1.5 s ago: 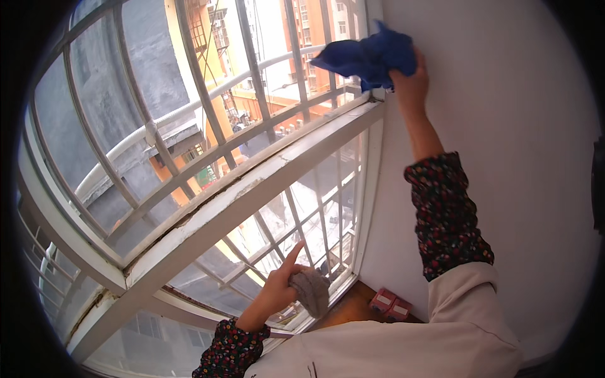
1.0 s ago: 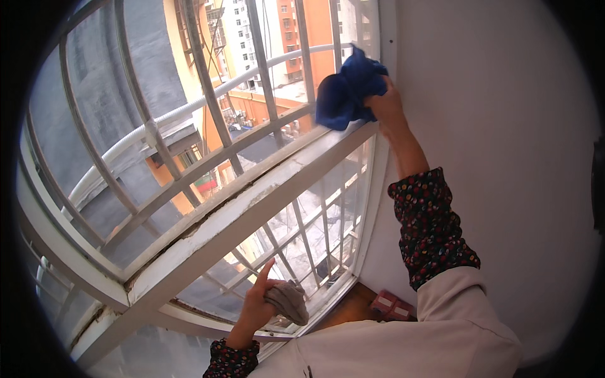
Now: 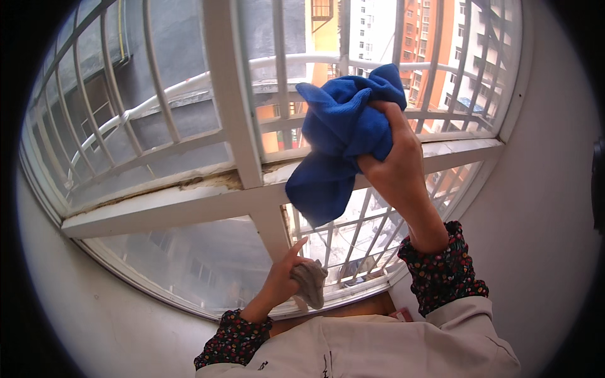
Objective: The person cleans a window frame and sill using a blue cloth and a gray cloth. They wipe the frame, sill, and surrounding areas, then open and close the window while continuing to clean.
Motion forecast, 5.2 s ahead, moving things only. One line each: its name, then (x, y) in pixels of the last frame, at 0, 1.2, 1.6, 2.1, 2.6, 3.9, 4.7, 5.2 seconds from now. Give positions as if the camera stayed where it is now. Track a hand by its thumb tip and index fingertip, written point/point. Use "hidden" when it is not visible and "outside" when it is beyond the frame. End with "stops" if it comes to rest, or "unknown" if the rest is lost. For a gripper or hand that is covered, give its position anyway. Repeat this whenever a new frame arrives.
blue cloth: (342, 128) (188, 139) (148, 152) (88, 177) (73, 194) (60, 246) (74, 172) (66, 188)
gray cloth: (310, 283) (235, 304) (219, 305) (207, 328) (215, 350) hidden (216, 360) (212, 368)
left hand: (300, 278)/(306, 240) (226, 306)/(213, 276) (210, 306)/(198, 281) (201, 330)/(184, 309) (205, 350)/(192, 342) (189, 344)/(176, 330) (208, 362)/(192, 348) (208, 372)/(191, 361)
right hand: (366, 149)/(369, 108) (213, 160)/(208, 156) (173, 177)/(167, 176) (106, 196)/(101, 200) (76, 209)/(76, 208) (56, 232)/(55, 211) (95, 196)/(88, 191) (80, 206)/(77, 206)

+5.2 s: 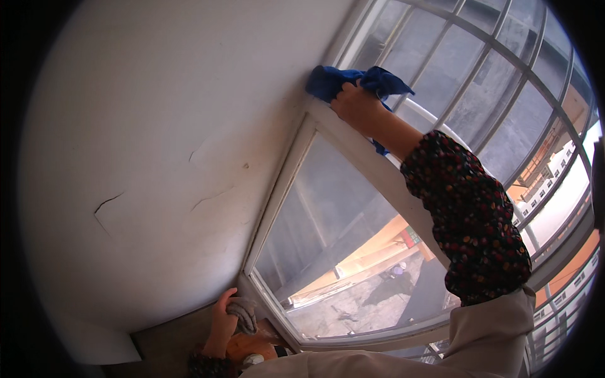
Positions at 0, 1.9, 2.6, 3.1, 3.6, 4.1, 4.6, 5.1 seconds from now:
blue cloth: (354, 83) (441, 164) (355, 93) (404, 141) (499, 247) (517, 346) (512, 348) (522, 376)
gray cloth: (244, 315) (250, 303) (227, 325) (221, 320) (284, 317) (336, 331) (353, 338) (374, 348)
left hand: (234, 312)/(236, 291) (239, 301)/(243, 281) (210, 319)/(211, 301) (209, 310)/(211, 291) (278, 306)/(291, 288) (332, 319)/(350, 303) (349, 328)/(369, 313) (368, 341)/(388, 326)
right hand: (346, 111)/(343, 106) (434, 190)/(425, 178) (326, 94)/(328, 89) (369, 152)/(368, 133) (466, 263)/(469, 245) (507, 357)/(515, 346) (521, 339)/(523, 333) unknown

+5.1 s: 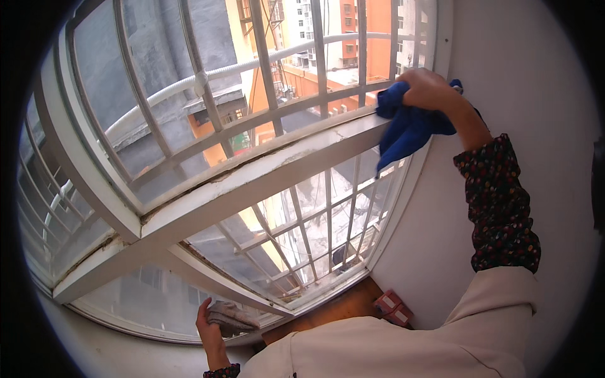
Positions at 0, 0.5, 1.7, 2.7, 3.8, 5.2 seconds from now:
blue cloth: (408, 123) (375, 140) (262, 297) (323, 289) (342, 304) (231, 258)
gray cloth: (232, 318) (233, 322) hidden (230, 326) (241, 360) (226, 344)
left hand: (219, 323)/(210, 298) (224, 326)/(214, 303) (196, 332)/(191, 319) (228, 330)/(224, 316) (234, 364)/(223, 352) (217, 349)/(215, 332)
right hand: (409, 99)/(399, 86) (368, 114)/(356, 97) (271, 306)/(258, 297) (324, 300)/(319, 293) (337, 303)/(329, 300) (245, 268)/(228, 252)

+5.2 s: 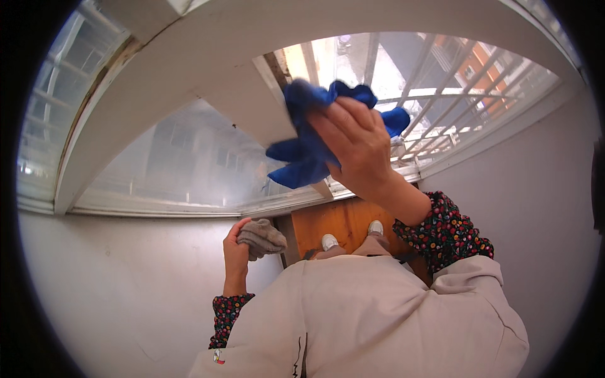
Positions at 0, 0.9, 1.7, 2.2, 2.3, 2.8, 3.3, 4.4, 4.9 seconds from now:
blue cloth: (317, 128) (353, 188) (318, 169) (330, 185) (331, 185) (331, 197) (335, 206) (369, 308) (370, 302)
gray cloth: (262, 237) (292, 241) (284, 229) (289, 231) (292, 231) (289, 225) (289, 226) (309, 229) (309, 216)
left hand: (248, 243)/(251, 219) (272, 243)/(274, 208) (267, 227)/(271, 199) (273, 230)/(276, 200) (276, 228)/(279, 201) (277, 226)/(277, 199) (275, 230)/(277, 202) (303, 213)/(300, 205) (305, 193)/(299, 197)
right hand: (332, 147)/(317, 117) (335, 194)/(333, 192) (305, 188)/(300, 174) (319, 198)/(316, 188) (320, 198)/(318, 189) (320, 202)/(321, 192) (327, 210)/(326, 203) (375, 304)/(377, 308) (379, 298)/(377, 299)

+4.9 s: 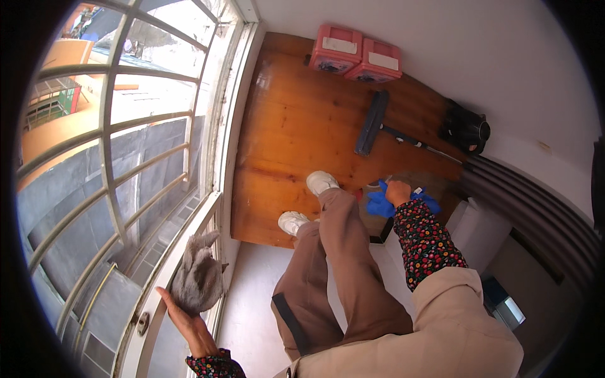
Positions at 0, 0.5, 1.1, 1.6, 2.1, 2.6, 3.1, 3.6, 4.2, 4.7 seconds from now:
blue cloth: (388, 201) (388, 176) (374, 170) (377, 172) (378, 173) (371, 174) (370, 171) (370, 172) (373, 170) (375, 169)
gray cloth: (199, 276) (192, 279) (194, 284) (199, 289) (202, 281) (198, 271) (196, 267) (193, 267) (193, 265) (196, 259)
left hand: (156, 289)/(171, 277) (149, 293)/(161, 289) (152, 306)/(151, 308) (175, 312)/(160, 312) (170, 314)/(170, 307) (165, 294)/(174, 285) (161, 286)/(167, 279) (157, 285)/(163, 280) (161, 283)/(164, 278) (163, 276)/(164, 271)
right hand: (390, 187)/(391, 189) (375, 165)/(375, 157) (372, 161)/(364, 144) (379, 161)/(366, 143) (382, 164)/(369, 144) (377, 161)/(364, 141) (372, 158)/(361, 140) (370, 157)/(359, 139) (375, 155)/(363, 136) (378, 155)/(367, 141)

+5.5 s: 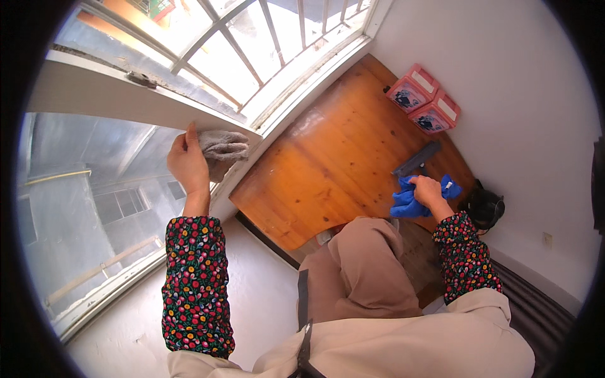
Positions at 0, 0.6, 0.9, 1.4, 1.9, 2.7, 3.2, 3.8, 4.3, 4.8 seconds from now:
blue cloth: (416, 198) (419, 218) (420, 229) (384, 170) stops
gray cloth: (222, 151) (203, 151) (203, 153) (202, 151) (201, 159) (406, 66) (373, 90) (293, 133) (406, 58) (382, 66)
left hand: (191, 125)/(195, 138) (172, 130)/(179, 142) (171, 132)/(178, 143) (165, 127)/(175, 142) (156, 141)/(161, 152) (123, 153)/(131, 168) (120, 157)/(127, 170) (124, 138)/(125, 160) (122, 145)/(123, 164) (121, 142)/(122, 160)
right hand: (418, 188)/(410, 182) (413, 202)/(414, 200) (409, 223)/(416, 215) (325, 171)/(324, 150) (215, 162)/(211, 144) (413, 63)/(414, 59) (372, 81)/(375, 82) (298, 128)/(296, 125) (408, 63)/(412, 55) (386, 78)/(386, 71)

